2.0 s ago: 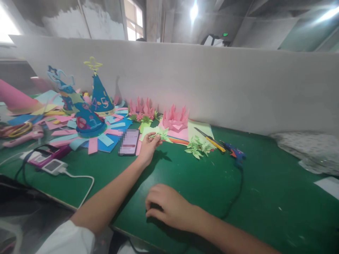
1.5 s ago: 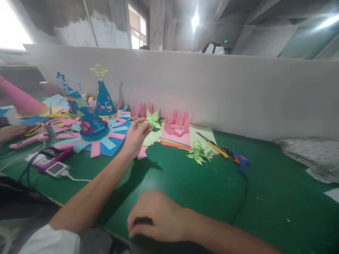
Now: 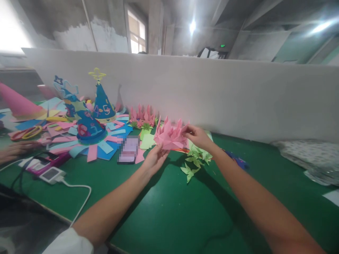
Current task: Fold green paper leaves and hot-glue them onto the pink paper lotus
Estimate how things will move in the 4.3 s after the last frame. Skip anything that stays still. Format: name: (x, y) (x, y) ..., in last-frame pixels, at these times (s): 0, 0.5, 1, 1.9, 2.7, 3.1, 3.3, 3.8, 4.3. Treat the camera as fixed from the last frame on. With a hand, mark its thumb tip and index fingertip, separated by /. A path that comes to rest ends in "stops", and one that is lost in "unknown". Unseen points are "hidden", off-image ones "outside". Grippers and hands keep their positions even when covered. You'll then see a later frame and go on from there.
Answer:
pink paper lotus: (171, 137) (169, 140) (169, 141) stops
blue hot glue gun: (239, 162) (239, 164) (230, 162) (207, 155) (189, 165) (189, 165) (189, 165) (190, 164) (192, 163)
left hand: (163, 141)/(164, 143) (168, 148)/(164, 149) (168, 150)/(165, 152) (168, 152)/(165, 153) stops
right hand: (183, 133)/(181, 134) (241, 161)/(246, 162) unknown

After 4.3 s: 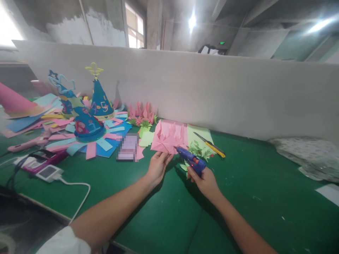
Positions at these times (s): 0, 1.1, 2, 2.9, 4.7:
blue hot glue gun: (192, 160) (192, 162) (192, 159) (191, 161) (233, 172)
right hand: (187, 168)/(190, 177) (186, 169)/(189, 178) (186, 167)/(188, 177) (186, 167)/(184, 169) (228, 171)/(239, 185)

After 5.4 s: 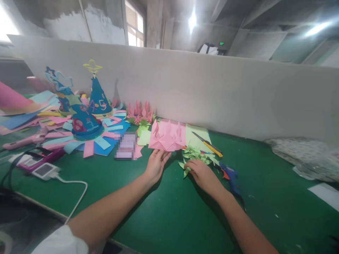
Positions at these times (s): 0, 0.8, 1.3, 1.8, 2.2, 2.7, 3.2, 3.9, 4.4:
folded green paper leaf: (185, 167) (183, 168) (175, 152) (165, 146) stops
right hand: (192, 169)/(185, 170) (189, 172)/(187, 171) (183, 156)/(178, 154) (173, 150)/(167, 148) (171, 150)/(166, 147) stops

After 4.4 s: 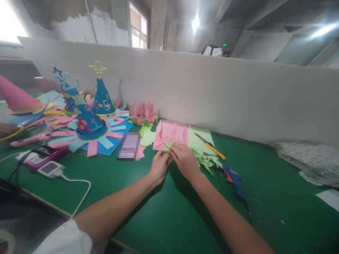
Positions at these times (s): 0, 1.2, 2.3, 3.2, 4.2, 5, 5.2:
pink paper lotus: (170, 137) (170, 139) (171, 139) (161, 142) (172, 139) (173, 142) (174, 142)
blue hot glue gun: (234, 177) (234, 177) (234, 177) (235, 179) (242, 165) (207, 168) (202, 170)
folded green paper leaf: (168, 146) (168, 146) (164, 146) (149, 137) (153, 142) (158, 147) (159, 146)
left hand: (173, 153)/(170, 149) (170, 151)/(167, 151) (165, 148)/(163, 149) (167, 141)/(163, 143) (172, 151)/(166, 151) (177, 153)/(172, 157) (178, 154)/(176, 155)
right hand: (171, 150)/(169, 149) (186, 157)/(180, 153) (218, 162)/(213, 160) (236, 180)/(249, 191) (232, 172)/(233, 170) (199, 175)/(196, 174) (195, 176)/(195, 179)

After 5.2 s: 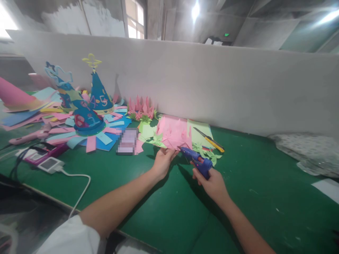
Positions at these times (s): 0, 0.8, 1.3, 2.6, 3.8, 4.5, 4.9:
blue hot glue gun: (198, 161) (196, 161) (197, 161) (198, 161) (224, 155) (235, 164) (234, 164)
left hand: (177, 147)/(174, 148) (178, 149)/(174, 147) (179, 149)/(175, 149) (179, 149)/(174, 150) (173, 145)/(169, 146) stops
right hand: (194, 168)/(193, 171) (192, 168)/(193, 173) (193, 168)/(194, 174) (193, 168)/(194, 167) (221, 161)/(222, 160) (235, 164)/(241, 170) (222, 162)/(212, 158)

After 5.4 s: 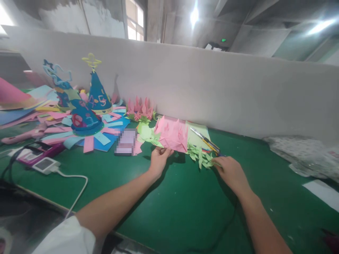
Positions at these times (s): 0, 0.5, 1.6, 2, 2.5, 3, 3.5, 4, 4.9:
blue hot glue gun: (222, 157) (222, 157) (222, 157) (222, 157) (222, 157) (222, 157) (222, 157) (222, 157) (232, 168)
folded green paper leaf: (210, 162) (180, 147) (174, 146) (174, 146) (175, 146) (175, 146) (172, 144) (170, 145) (166, 145)
left hand: (173, 147)/(168, 148) (175, 149)/(172, 145) (177, 152)/(174, 144) (177, 152)/(176, 146) (178, 152)/(176, 147) (177, 151)/(175, 147) (174, 148)/(171, 146) (170, 145)/(167, 146) (168, 143)/(167, 145)
right hand: (216, 163)/(213, 162) (185, 153)/(181, 148) (177, 151)/(175, 147) (177, 151)/(175, 147) (177, 150)/(174, 147) (177, 151)/(174, 148) (176, 153)/(172, 147) (205, 153)/(200, 149) (227, 173)/(237, 185)

